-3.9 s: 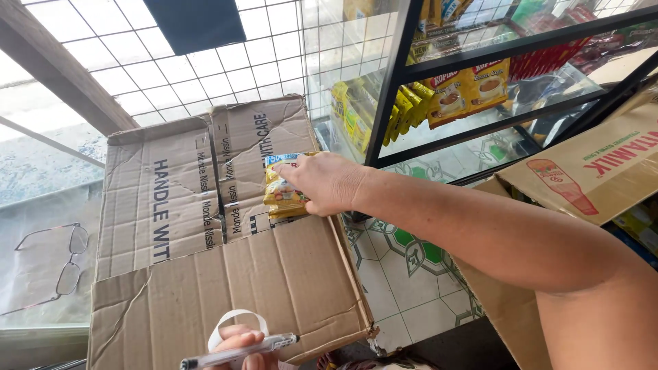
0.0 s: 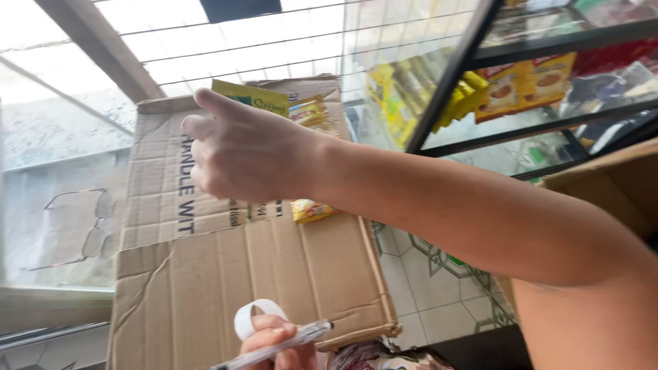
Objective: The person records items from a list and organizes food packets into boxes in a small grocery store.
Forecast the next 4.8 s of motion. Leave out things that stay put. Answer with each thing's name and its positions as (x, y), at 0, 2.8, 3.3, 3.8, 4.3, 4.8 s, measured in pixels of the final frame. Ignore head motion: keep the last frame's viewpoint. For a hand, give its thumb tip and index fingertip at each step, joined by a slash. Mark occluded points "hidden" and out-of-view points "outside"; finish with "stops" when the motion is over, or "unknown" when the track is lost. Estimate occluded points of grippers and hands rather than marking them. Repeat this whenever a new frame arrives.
clear ballpoint pen: (273, 347) outside outside (262, 336) (267, 303) (256, 262)
white price label strip: (257, 304) (188, 365) outside (212, 320) (211, 291) (191, 284)
single green Knorr sachet: (252, 101) (241, 164) stops
left hand: (282, 348)/(276, 334) outside outside (271, 339)/(267, 325) (243, 332)/(250, 307) (232, 334)/(240, 306)

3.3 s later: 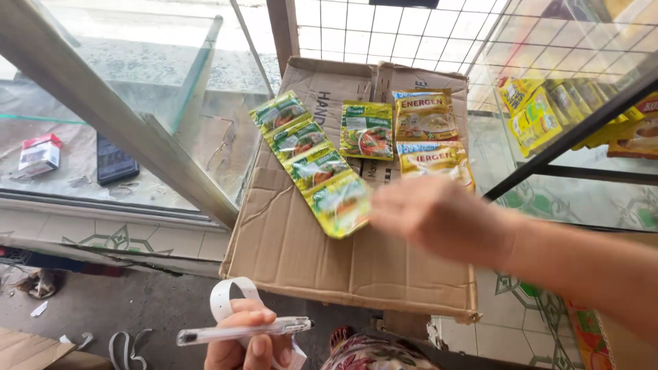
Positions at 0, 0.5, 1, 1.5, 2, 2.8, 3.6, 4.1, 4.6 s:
clear ballpoint pen: (245, 331) (352, 276) (372, 248) (373, 210) (368, 226) (347, 265) (337, 278) (370, 316) (368, 331)
white price label strip: (234, 284) (315, 249) (318, 226) (303, 215) (296, 220) (294, 229) (289, 230) (283, 248) (291, 243)
left hand: (258, 338)/(260, 318) (360, 281)/(358, 269) (338, 267)/(348, 249) (333, 264)/(340, 246) (323, 266)/(330, 261) (312, 279)/(330, 267) (312, 295)/(323, 270) (273, 282)/(299, 240) (254, 235)/(252, 186)
right hand: (396, 216)/(381, 213) (429, 287)/(411, 272) (368, 271)/(375, 263) (351, 224)/(349, 224) (355, 223)/(340, 239) (361, 262)/(356, 238) (357, 284)/(358, 263) (314, 329)/(303, 284) (352, 327)/(340, 304)

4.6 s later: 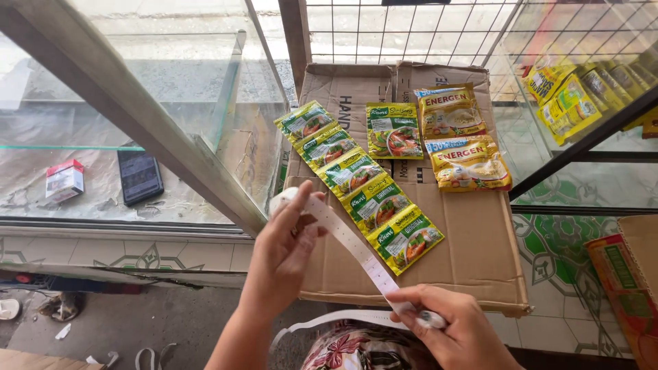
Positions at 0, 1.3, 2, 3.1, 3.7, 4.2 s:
clear ballpoint pen: (424, 318) (383, 263) (371, 251) (371, 257) (374, 272) (375, 271)
white price label strip: (344, 236) (292, 245) (287, 243) stops
left hand: (312, 230)/(307, 183) (318, 316)/(321, 296) (313, 313)/(315, 300) stops
right hand: (407, 315)/(392, 294) (350, 244)/(330, 248) (321, 261)/(325, 264) (319, 259)/(326, 261) (319, 270)/(329, 273) (319, 271)/(329, 275)

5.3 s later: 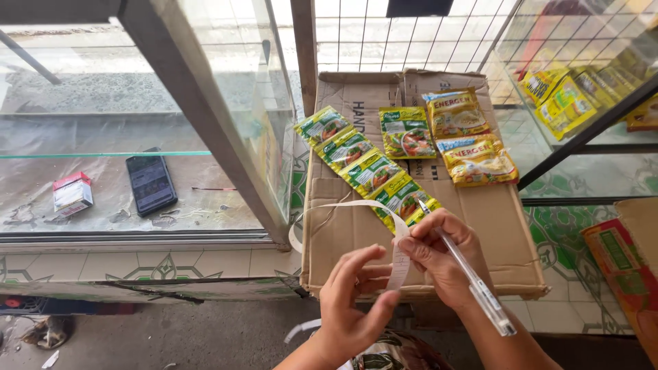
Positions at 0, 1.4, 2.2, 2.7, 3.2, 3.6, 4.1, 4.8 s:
clear ballpoint pen: (465, 267) (477, 122) (512, 192) (450, 272) (509, 178) (507, 183) (477, 230) (356, 243)
white price label strip: (396, 226) (382, 206) (387, 206) (380, 218) (392, 210) (391, 209) (394, 214) (329, 211)
left hand: (390, 290)/(387, 266) (388, 257)/(389, 247) (390, 250)/(389, 249) (393, 253)/(394, 246) (393, 252)/(394, 243) (394, 251)/(394, 242) (396, 255)/(394, 246) (367, 294)/(369, 276)
right hand: (404, 244)/(417, 237) (462, 104)/(464, 102) (457, 171)/(466, 169) (409, 251)/(426, 246) (486, 156)/(490, 153) (494, 165)/(480, 157) (417, 227)/(424, 224) (326, 220)/(332, 212)

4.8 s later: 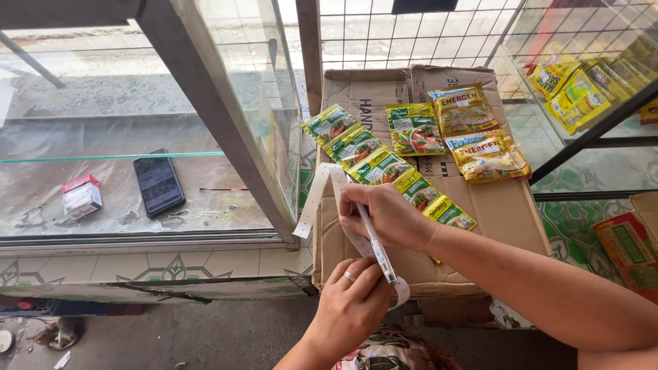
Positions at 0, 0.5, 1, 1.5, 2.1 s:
clear ballpoint pen: (374, 242) (448, 261) (444, 292) (431, 283) (445, 284)
white price label strip: (347, 211) (342, 233) (340, 228) (348, 226) (352, 233)
right hand: (344, 219)/(350, 211) (415, 242)/(397, 245) (386, 276)/(383, 266) (388, 277)/(386, 268) (392, 276)/(385, 268)

